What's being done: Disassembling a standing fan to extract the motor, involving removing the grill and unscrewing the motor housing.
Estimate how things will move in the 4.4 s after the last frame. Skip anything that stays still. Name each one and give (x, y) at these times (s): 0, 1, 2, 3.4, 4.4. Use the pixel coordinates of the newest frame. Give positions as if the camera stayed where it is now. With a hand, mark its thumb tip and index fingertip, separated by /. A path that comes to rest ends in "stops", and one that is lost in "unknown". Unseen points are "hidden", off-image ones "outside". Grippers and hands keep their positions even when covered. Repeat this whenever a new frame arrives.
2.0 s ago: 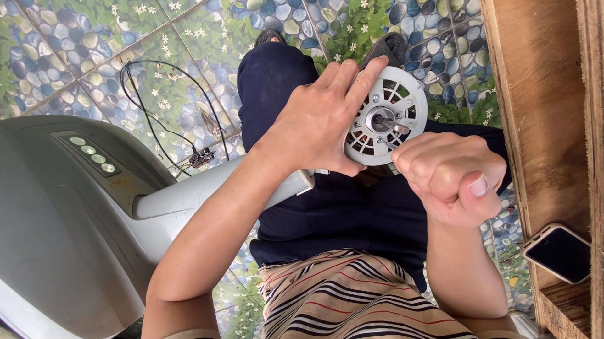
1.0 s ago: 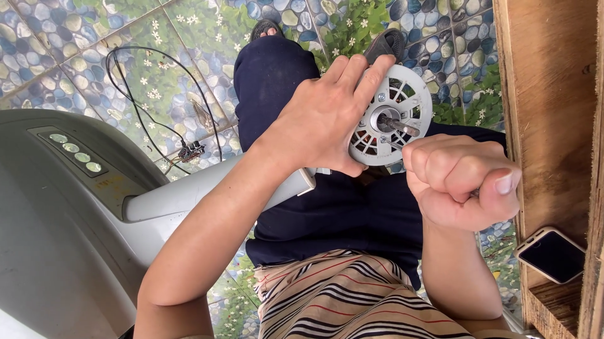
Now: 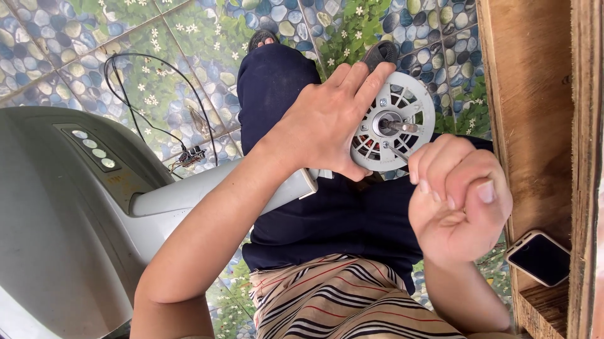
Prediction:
screwdriver with clear handle and brass cap: (403, 156) (404, 155) (390, 160) (426, 156) (430, 160)
gray standing fan with exposed motor: (387, 122) (387, 121) (384, 129) (401, 121) (404, 124)
left hand: (358, 172)/(387, 64) (357, 171)/(385, 61) (351, 177)/(387, 70) (365, 159)/(409, 61) (368, 165)/(411, 64)
right hand: (481, 178)/(456, 200) (525, 182)/(464, 215) (453, 202)/(463, 216) (444, 168)/(474, 171) (446, 167)/(474, 186)

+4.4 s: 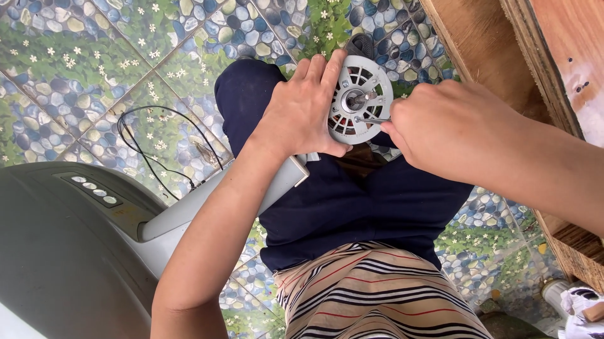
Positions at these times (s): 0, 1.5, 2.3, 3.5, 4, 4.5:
screwdriver with clear handle and brass cap: (379, 121) (370, 124) (371, 124) (369, 127) stops
right hand: (394, 123)/(428, 133) (413, 127)/(422, 132) (391, 125)/(418, 125) (391, 124)/(420, 129) (393, 129)/(414, 131) (405, 142)/(417, 145)

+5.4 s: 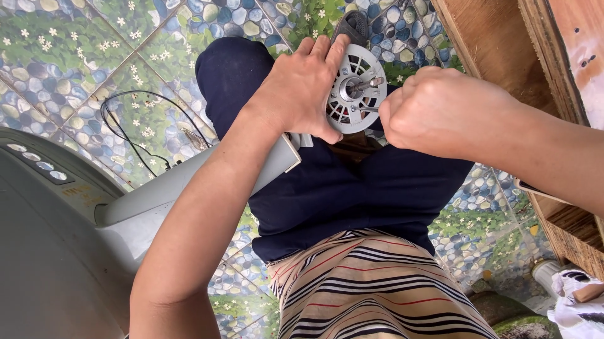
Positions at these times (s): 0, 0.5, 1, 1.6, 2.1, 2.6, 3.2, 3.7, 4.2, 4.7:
screwdriver with clear handle and brass cap: (373, 109) (370, 111) (372, 113) (373, 116) (385, 109) (427, 115) (414, 106) (397, 95) (386, 92) (383, 93)
gray standing fan with exposed motor: (352, 89) (354, 92) (356, 93) (358, 93) (363, 85) stops
left hand: (328, 138)/(340, 34) (330, 137)/(343, 37) (333, 139)/(346, 39) (333, 139)/(351, 37) (342, 135)/(353, 29) stops
right hand: (414, 102)/(422, 105) (389, 103)/(423, 128) (412, 110)/(419, 115) (392, 117)/(414, 123) (420, 115)/(431, 112) (389, 83)/(410, 99) (430, 101)/(388, 112) (494, 76)/(468, 94) (466, 73)/(455, 103) (452, 74)/(442, 102)

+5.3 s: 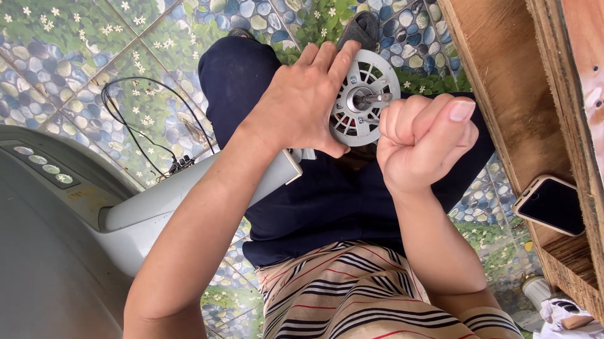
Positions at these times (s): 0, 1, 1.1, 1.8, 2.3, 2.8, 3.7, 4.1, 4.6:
screwdriver with clear handle and brass cap: (375, 120) (353, 143) (347, 142) (398, 153) (402, 150) (349, 157) (348, 156) (398, 160) (350, 156)
gray standing fan with exposed motor: (360, 99) (362, 118) (363, 118) (360, 118) (359, 117) (359, 130) (356, 126) stops
left hand: (335, 147)/(350, 40) (338, 166)/(358, 63) (339, 167)/(358, 62) (335, 165)/(354, 63) (334, 162)/(352, 62) (331, 176)/(358, 74) (333, 173)/(351, 73) (333, 172)/(351, 72) (329, 179)/(353, 73)
right hand: (464, 104)/(428, 144) (407, 158)/(417, 183) (413, 160)/(422, 180) (447, 136)/(417, 173) (461, 140)/(420, 163) (412, 189)/(428, 188) (413, 157)/(407, 169) (434, 141)/(423, 148) (409, 169)/(428, 175)

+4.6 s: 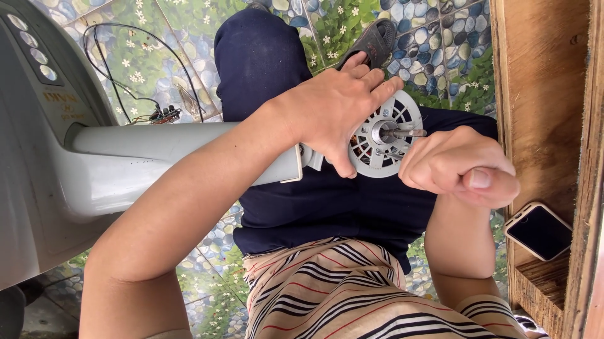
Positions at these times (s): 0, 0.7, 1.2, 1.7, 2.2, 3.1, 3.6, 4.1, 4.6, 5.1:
screwdriver with clear handle and brass cap: (396, 157) (391, 154) (396, 147) (409, 152) (413, 145) (417, 146) (413, 146) (420, 148) (413, 149) (424, 148)
gray standing fan with exposed motor: (381, 132) (381, 126) (383, 126) (383, 121) (385, 118) (387, 118) stops
left hand: (344, 176)/(395, 76) (343, 169)/(391, 72) (344, 166)/(395, 69) (351, 165)/(391, 65) (350, 163)/(396, 59) (350, 162)/(395, 62) (346, 160)/(399, 59) (349, 162)/(403, 59) (343, 162)/(401, 60) (350, 161)/(400, 54)
right hand: (467, 182)/(470, 191) (448, 179)/(459, 195) (467, 150)/(457, 186) (492, 160)/(461, 171) (520, 130)/(481, 172) (547, 138)/(484, 169) (502, 153)/(491, 182) (514, 144)/(479, 189) (482, 177)/(481, 198) (542, 157)/(488, 183)

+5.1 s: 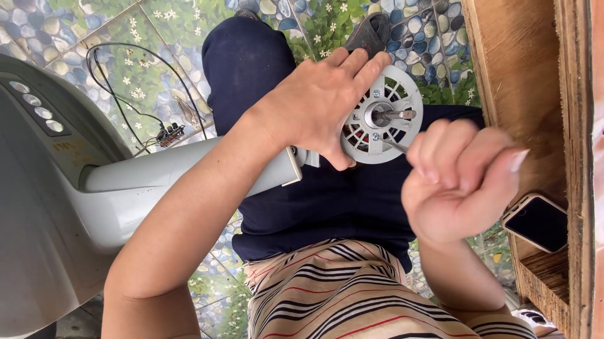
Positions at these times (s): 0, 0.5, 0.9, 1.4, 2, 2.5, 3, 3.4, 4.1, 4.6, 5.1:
screwdriver with clear handle and brass cap: (401, 148) (392, 145) (389, 141) (385, 136) (398, 145) (446, 155) (437, 140) (446, 119) (448, 147) (394, 151) (389, 148)
right hand: (517, 151)/(468, 179) (462, 158)/(463, 193) (435, 158)/(417, 181) (457, 133)/(445, 176) (496, 162)/(447, 171) (413, 149)/(471, 153) (444, 144)/(463, 131) (456, 127)/(473, 97) (418, 139)/(430, 134) (382, 144)/(383, 134) (380, 140)/(392, 131)

